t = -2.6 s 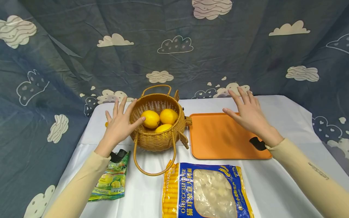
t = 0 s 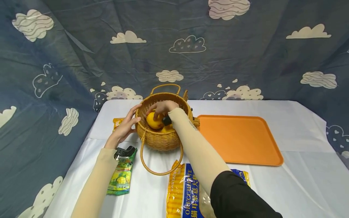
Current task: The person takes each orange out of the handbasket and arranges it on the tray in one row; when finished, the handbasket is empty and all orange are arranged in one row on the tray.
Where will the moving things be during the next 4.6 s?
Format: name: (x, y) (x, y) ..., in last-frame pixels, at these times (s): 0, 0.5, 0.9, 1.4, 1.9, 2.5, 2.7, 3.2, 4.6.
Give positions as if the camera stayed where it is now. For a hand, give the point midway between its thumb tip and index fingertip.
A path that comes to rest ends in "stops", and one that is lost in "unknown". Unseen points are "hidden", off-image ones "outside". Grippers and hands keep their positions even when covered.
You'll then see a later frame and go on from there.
orange: (155, 120) (157, 115) (163, 107) (189, 100) (215, 118) (214, 132) stops
right hand: (156, 117) (157, 111) (165, 103) (195, 95) (221, 114) (220, 127) (220, 128) (220, 126) (167, 100)

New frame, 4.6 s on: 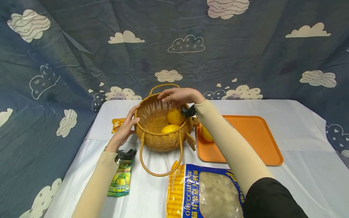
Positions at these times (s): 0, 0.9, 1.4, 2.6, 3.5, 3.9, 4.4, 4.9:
orange: (176, 117) (171, 117) (167, 119) (180, 101) (230, 119) (233, 130) (232, 132) (235, 133)
right hand: (166, 100) (167, 113) (165, 115) (183, 96) (234, 113) (236, 124) stops

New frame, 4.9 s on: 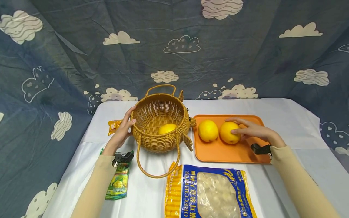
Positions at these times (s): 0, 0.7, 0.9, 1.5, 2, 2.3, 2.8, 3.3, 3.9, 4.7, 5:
orange: (168, 129) (168, 129) (168, 129) (168, 129) (168, 129) (168, 129) (168, 129) (168, 129) (166, 128) (164, 127) (161, 126)
right hand: (233, 126) (234, 125) (233, 126) (235, 124) (231, 107) (206, 98) (163, 107) (160, 121) (166, 124) (162, 123) (159, 125)

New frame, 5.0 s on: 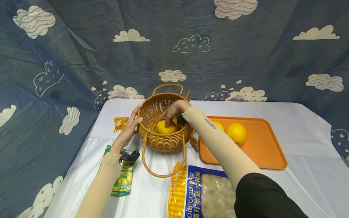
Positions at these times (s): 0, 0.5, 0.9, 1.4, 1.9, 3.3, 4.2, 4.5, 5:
orange: (167, 126) (165, 123) (169, 107) (192, 103) (219, 109) (260, 134) (258, 136) stops
right hand: (166, 124) (163, 119) (169, 102) (196, 99) (225, 104) (264, 126) (261, 129) stops

